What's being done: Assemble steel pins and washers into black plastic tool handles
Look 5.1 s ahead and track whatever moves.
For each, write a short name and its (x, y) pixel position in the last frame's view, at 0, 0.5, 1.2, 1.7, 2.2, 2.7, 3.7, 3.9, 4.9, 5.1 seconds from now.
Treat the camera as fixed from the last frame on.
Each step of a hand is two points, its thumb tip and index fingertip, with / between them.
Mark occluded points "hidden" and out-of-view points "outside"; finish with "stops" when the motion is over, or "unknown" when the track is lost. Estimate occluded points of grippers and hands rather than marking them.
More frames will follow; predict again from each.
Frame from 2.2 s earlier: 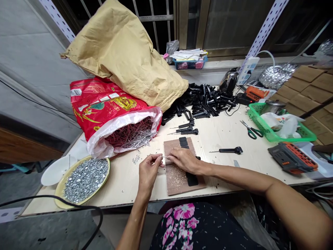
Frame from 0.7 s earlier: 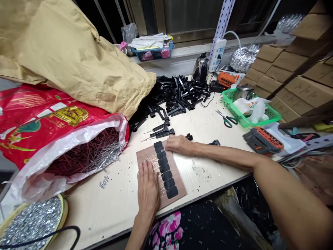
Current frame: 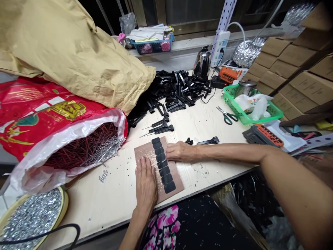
black plastic handle with steel pin: (188, 143) hidden hidden hidden hidden hidden (222, 142) stops
black plastic handle with steel pin: (164, 130) (164, 130) (164, 130) (164, 130) (164, 130) (163, 130) (169, 132) (150, 149) (160, 159) (161, 159)
left hand: (153, 169)/(149, 157) (151, 171)/(148, 158) (148, 172)/(144, 157) (148, 171)/(144, 157) (148, 172)/(144, 158) (132, 187)/(131, 174) (92, 186)/(96, 184) (97, 181)/(102, 179) (120, 174)/(122, 167) (123, 172)/(125, 168)
right hand: (166, 156)/(168, 157) (187, 151)/(187, 150) (195, 136)/(196, 138) (198, 138)/(199, 137) (201, 147)/(204, 145) (159, 136)/(159, 134) (164, 137)/(162, 136) (141, 157)/(137, 155) (135, 168)/(136, 166) (136, 167)/(139, 164)

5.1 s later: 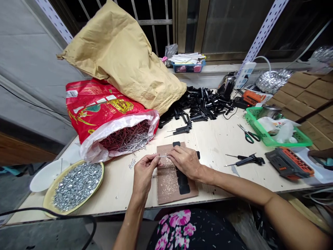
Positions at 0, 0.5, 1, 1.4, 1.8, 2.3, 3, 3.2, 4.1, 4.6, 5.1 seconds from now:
black plastic handle with steel pin: (187, 156) (188, 156) (189, 156) (191, 157) (196, 143) (203, 158) (212, 155) (220, 153) (224, 153) stops
black plastic handle with steel pin: (181, 131) (181, 131) (181, 131) (181, 131) (181, 131) (181, 131) (181, 131) (181, 131) (182, 134) (180, 145) (176, 154)
left hand: (160, 158)/(159, 156) (163, 156)/(161, 154) (165, 155)/(163, 154) (170, 155)/(168, 152) (171, 158)/(167, 152) (168, 158)/(167, 153) (167, 159)/(167, 153) (167, 159)/(167, 154) (127, 169)/(130, 165) (132, 165)/(132, 166) (149, 160)/(148, 159)
right hand: (169, 157)/(170, 156) (170, 157)/(171, 156) (171, 156)/(172, 156) (178, 155)/(175, 154) (185, 147)/(185, 148) (189, 163)/(189, 166) (198, 166)/(196, 167) (204, 158)/(204, 158) (178, 135)/(177, 136) (172, 146)/(169, 146) (164, 159)/(161, 158)

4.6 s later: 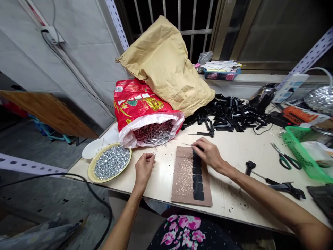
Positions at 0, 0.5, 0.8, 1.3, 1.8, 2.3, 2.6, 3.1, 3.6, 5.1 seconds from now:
black plastic handle with steel pin: (201, 148) (197, 156) (203, 159) (205, 161) (207, 162) (216, 164) (221, 161) (226, 159) (226, 162) hidden
left hand: (155, 155)/(154, 156) (173, 155)/(171, 154) (175, 156)/(173, 153) (179, 156)/(178, 153) (184, 157)/(182, 155) (193, 158)/(190, 156) (191, 153)/(191, 153) (187, 156)/(186, 152) (186, 156)/(185, 152) (151, 160)/(152, 158)
right hand: (194, 147)/(191, 146) (185, 157)/(182, 156) (186, 157)/(184, 156) (187, 157)/(188, 157) (189, 159)/(188, 158) (198, 159)/(197, 160) (203, 155)/(202, 155) (205, 163)/(205, 165) (206, 167)/(207, 171) (203, 136)/(200, 135)

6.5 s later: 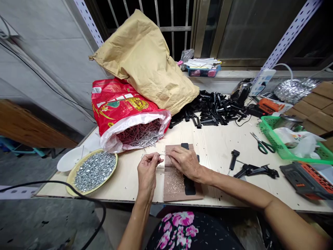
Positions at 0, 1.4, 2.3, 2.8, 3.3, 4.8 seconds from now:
black plastic handle with steel pin: (187, 157) (192, 157) (195, 155) (195, 157) (207, 145) (256, 157)
left hand: (159, 155)/(156, 155) (169, 153)/(168, 152) (172, 152)/(170, 153) (173, 153)/(172, 154) (176, 154)/(172, 149) unknown
right hand: (172, 158)/(167, 156) (175, 155)/(177, 157) (176, 154)/(178, 154) (178, 154)/(179, 156) (192, 148)/(194, 149) (234, 152)/(231, 152)

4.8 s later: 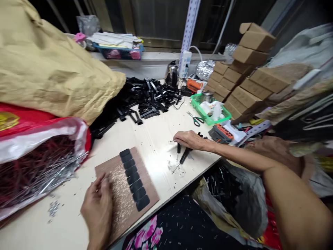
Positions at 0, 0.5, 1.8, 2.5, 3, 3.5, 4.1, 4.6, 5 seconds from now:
black plastic handle with steel pin: (191, 139) (203, 141) hidden hidden hidden hidden hidden hidden hidden
bunch of black plastic handles: hidden hidden hidden (129, 120) (119, 133) (120, 134) (124, 131) (122, 133) (120, 130)
right hand: (174, 143)/(173, 143) (191, 150)/(181, 142) (245, 158)/(233, 138) (133, 125)/(133, 122) (137, 137)/(136, 137) (147, 115)/(142, 116) (135, 130)/(130, 128) (141, 116)/(136, 114) (145, 115)/(140, 114)

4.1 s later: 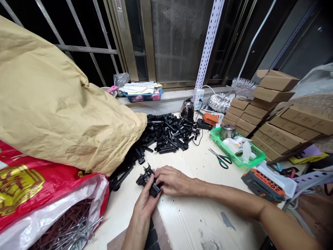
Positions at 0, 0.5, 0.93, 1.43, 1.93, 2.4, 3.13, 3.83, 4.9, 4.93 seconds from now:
bunch of black plastic handles: (149, 182) (146, 184) (143, 180) (135, 184) (117, 232) outside outside outside outside outside
left hand: (154, 177)/(154, 171) (151, 177)/(153, 172) (151, 178)/(151, 174) (149, 184)/(146, 181) (132, 231)/(131, 213) outside outside outside outside outside
right hand: (161, 182)/(156, 180) (165, 159)/(160, 156) (168, 157)/(163, 155) (172, 155)/(171, 155) (134, 240)/(120, 224) (75, 249)/(83, 241) outside unknown

